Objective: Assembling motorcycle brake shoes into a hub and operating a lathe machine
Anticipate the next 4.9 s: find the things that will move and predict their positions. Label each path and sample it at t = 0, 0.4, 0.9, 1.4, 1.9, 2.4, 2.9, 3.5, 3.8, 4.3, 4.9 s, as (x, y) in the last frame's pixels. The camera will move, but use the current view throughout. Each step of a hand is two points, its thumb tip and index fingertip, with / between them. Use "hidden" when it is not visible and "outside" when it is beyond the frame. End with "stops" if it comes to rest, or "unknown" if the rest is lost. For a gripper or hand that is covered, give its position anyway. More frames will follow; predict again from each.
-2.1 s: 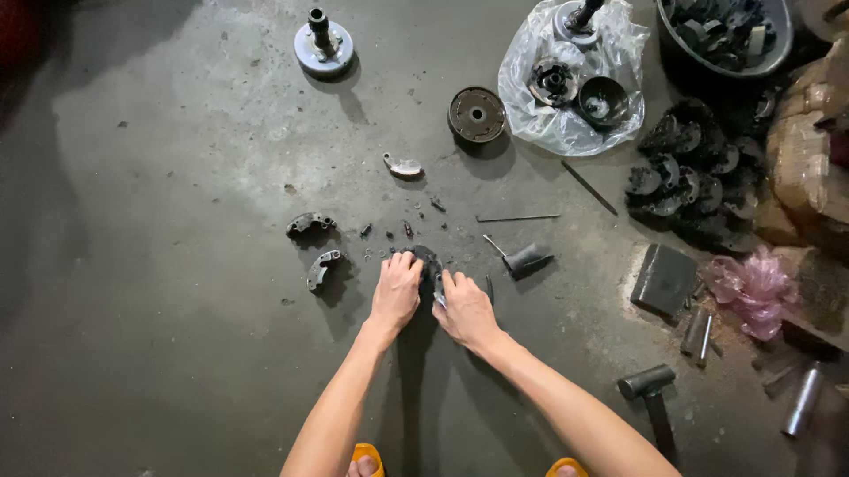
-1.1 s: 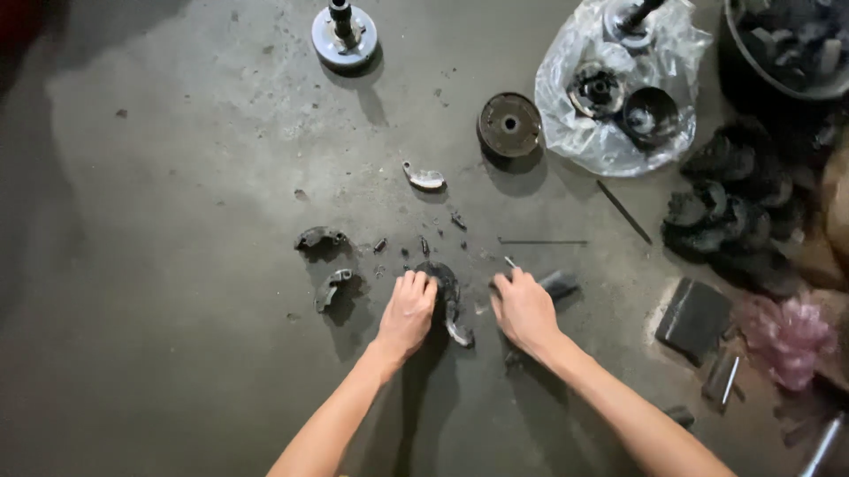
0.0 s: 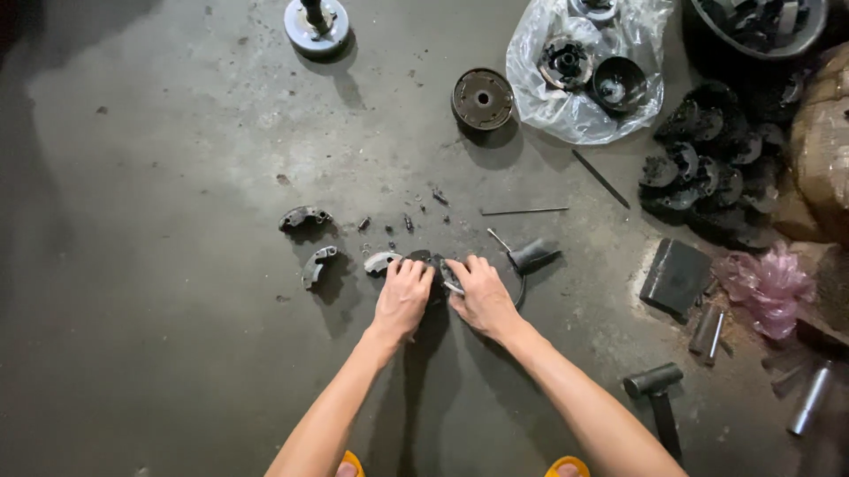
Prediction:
round metal hub plate: (426, 274) (428, 276) (428, 276) (429, 280) (433, 282) (430, 269) (431, 267) (432, 266) (427, 254) (430, 277) (405, 289)
curved silver brake shoe: (451, 280) (449, 278) (450, 276) (443, 246) (438, 255) (452, 265) (454, 256) (451, 255) hidden hidden hidden
curved silver brake shoe: (411, 337) (414, 335) (414, 332) (413, 335) (423, 330) (420, 315) (418, 301) (431, 288) hidden hidden hidden
curved silver brake shoe: (381, 261) (381, 264) (380, 265) (378, 268) (377, 271) (395, 260) (413, 250) (413, 247) hidden hidden hidden
left hand: (426, 282)/(430, 271) (426, 282)/(430, 273) (425, 281)/(431, 272) (423, 283)/(430, 275) (425, 288)/(424, 258) (432, 281)/(411, 245) (408, 306)/(396, 292) (430, 304)/(420, 245) (426, 286)/(451, 243) (385, 264)/(406, 249) (357, 260)/(379, 264)
right hand: (455, 296)/(448, 262) (458, 295)/(446, 262) (457, 296)/(450, 265) (509, 239)/(506, 217) (441, 314)/(448, 288) (498, 263)/(500, 237) (460, 273)/(458, 256) (495, 281)/(487, 263) (510, 290)/(503, 271) (479, 283)/(474, 256) (485, 279)/(465, 259)

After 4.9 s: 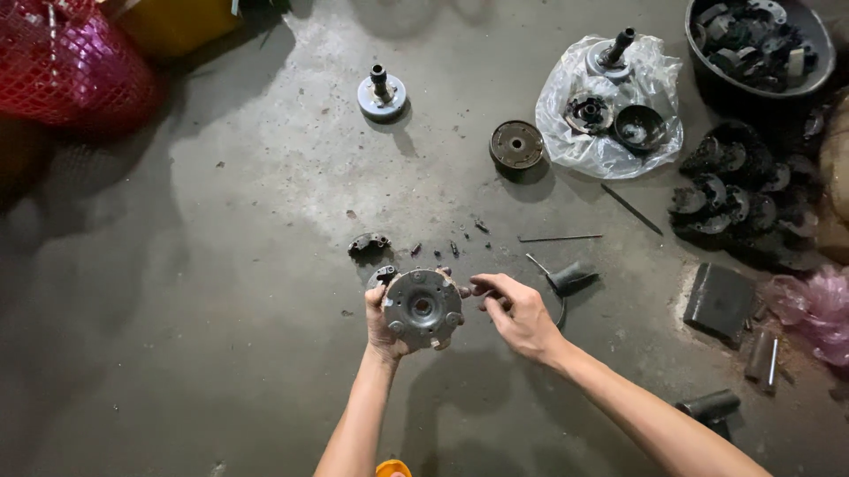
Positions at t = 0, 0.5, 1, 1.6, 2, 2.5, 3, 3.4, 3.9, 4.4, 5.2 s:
round metal hub plate: (422, 307) (451, 302) (439, 298) (461, 289) stops
dark-handled pliers: (560, 314) (560, 314) (560, 314) (560, 314) (560, 314) (560, 314) (560, 314) (560, 314) (560, 314) (520, 233) (446, 319)
small dark coil spring: (480, 225) (480, 225) (480, 225) (480, 225) (480, 225) (480, 225) (452, 192) (426, 219) (438, 248) (424, 271) (420, 290)
left hand: (381, 284)/(400, 287) (464, 332)/(451, 277) (437, 332)/(405, 285) (439, 314)/(442, 271) (438, 318)/(442, 280) (437, 319)/(439, 279) (419, 316)/(417, 293) (425, 285)/(427, 273) (410, 276)/(412, 269) (409, 286)/(409, 280) (417, 295)/(416, 283)
right hand: (491, 297)/(473, 280) (498, 290)/(485, 276) (486, 290)/(479, 280) (508, 305)/(489, 296) (504, 307)/(486, 301) (502, 302)/(487, 297) (468, 227)/(474, 212) (443, 267)/(437, 256) (525, 301)/(515, 297) (508, 238)/(511, 220) (448, 336)/(459, 349)

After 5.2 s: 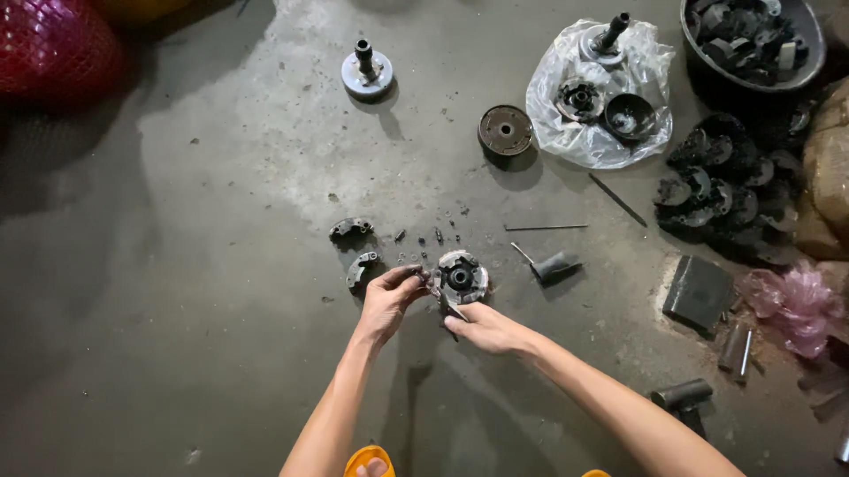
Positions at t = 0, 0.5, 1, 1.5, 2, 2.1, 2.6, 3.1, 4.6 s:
left hand: (419, 280)/(417, 267) (436, 297)/(436, 286) (436, 296)/(438, 290) (435, 290)/(439, 283) (434, 289)/(439, 285) (433, 288)/(440, 285) (434, 287)/(439, 284) (416, 274)/(422, 264) (426, 274)/(424, 261)

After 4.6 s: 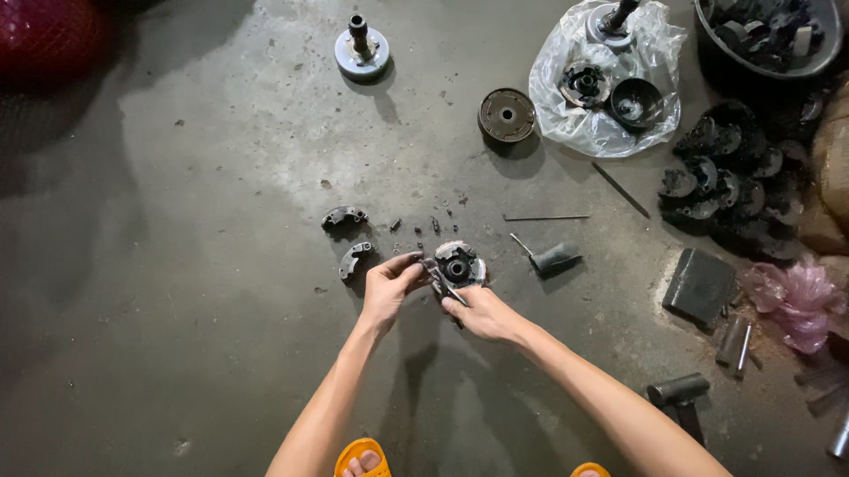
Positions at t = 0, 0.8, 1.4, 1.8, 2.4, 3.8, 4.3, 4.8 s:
small dark coil spring: (427, 262) (432, 274) (432, 271) (433, 272) hidden (417, 285) stops
small dark coil spring: (435, 225) (435, 225) (435, 225) (435, 225) (435, 225) (430, 253) (435, 256) (440, 248)
left hand: (420, 267)/(419, 253) (426, 278)/(437, 273) (422, 278)/(435, 274) (422, 275)/(435, 272) (410, 298)/(404, 289) (429, 260)/(429, 246) (432, 262)/(437, 256) (434, 256)/(442, 247)

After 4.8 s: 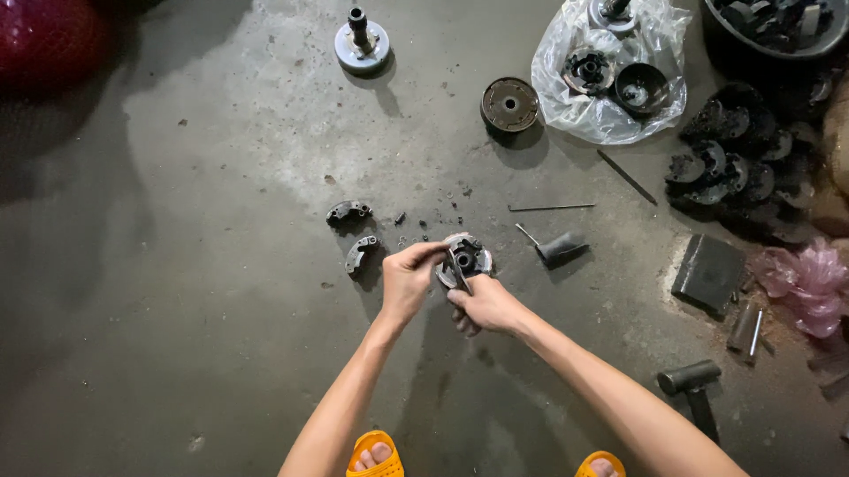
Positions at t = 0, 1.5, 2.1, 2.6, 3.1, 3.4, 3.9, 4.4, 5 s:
dark-handled pliers: (460, 274) (452, 280) (452, 278) (459, 274) (477, 267) (462, 278) (449, 280) stops
small dark coil spring: (447, 248) (437, 257) (436, 256) (451, 250) (417, 244) (425, 249) (431, 252) (438, 260) (439, 256)
left hand: (440, 256)/(448, 247) (432, 264)/(437, 258) (431, 261)/(441, 258) (445, 258)/(455, 253) (411, 248)/(416, 241) (421, 256)/(420, 242) (427, 257)/(428, 243) (433, 265)/(442, 261) (433, 263)/(443, 257)
right hand: (450, 294)/(454, 313) (451, 291)/(465, 312) (453, 295)/(459, 312) (451, 292)/(457, 304) (470, 281)/(467, 286) (458, 295)/(456, 314) (449, 298)/(463, 318) (453, 297)/(467, 316) (449, 299)/(457, 317)

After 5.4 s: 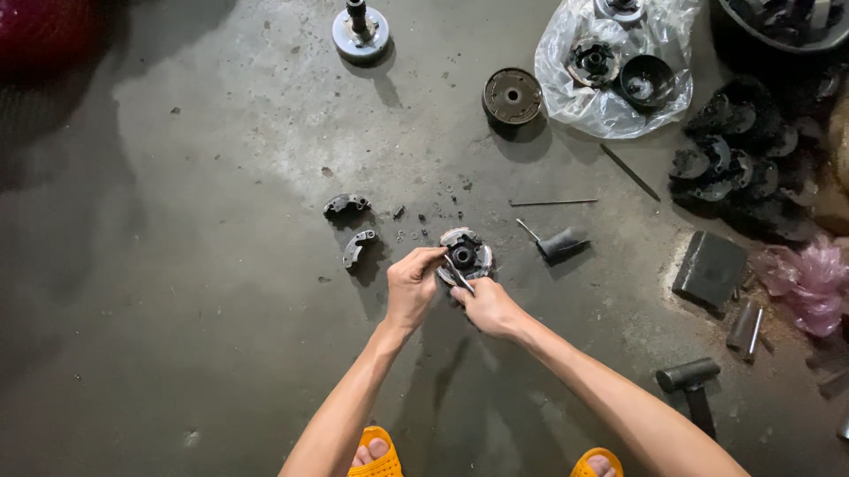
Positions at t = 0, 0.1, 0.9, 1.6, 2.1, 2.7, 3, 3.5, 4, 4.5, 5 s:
dark-handled pliers: (458, 276) (459, 275) (477, 271) (451, 282) (450, 284) (450, 283) (449, 280) (452, 278) (514, 219) (482, 270) (452, 271)
small dark coil spring: (444, 253) (446, 252) (411, 241) (426, 252) (432, 258) (436, 263) (436, 261) (439, 259) (432, 267) (425, 275) (417, 283)
small dark coil spring: (398, 211) (398, 211) (398, 211) (398, 211) (398, 211) (398, 211) (398, 211) (398, 211) (398, 211) (414, 212) (431, 240)
left hand: (438, 259)/(449, 255) (440, 258)/(451, 255) (405, 246)/(410, 235) (421, 259)/(423, 245) (430, 267)/(431, 254) (432, 271)/(442, 264) (428, 268)/(439, 264) (440, 269)/(446, 264) (411, 269)/(409, 268) (412, 229)/(414, 220) (427, 245)/(426, 232)
right hand: (455, 291)/(462, 312) (458, 291)/(460, 312) (471, 287)/(470, 312) (445, 297)/(446, 314) (443, 298)/(453, 318) (447, 299)/(458, 320) (447, 299)/(455, 319) (442, 299)/(451, 307) (497, 243)/(497, 262) (480, 282)/(475, 305) (453, 288)/(464, 307)

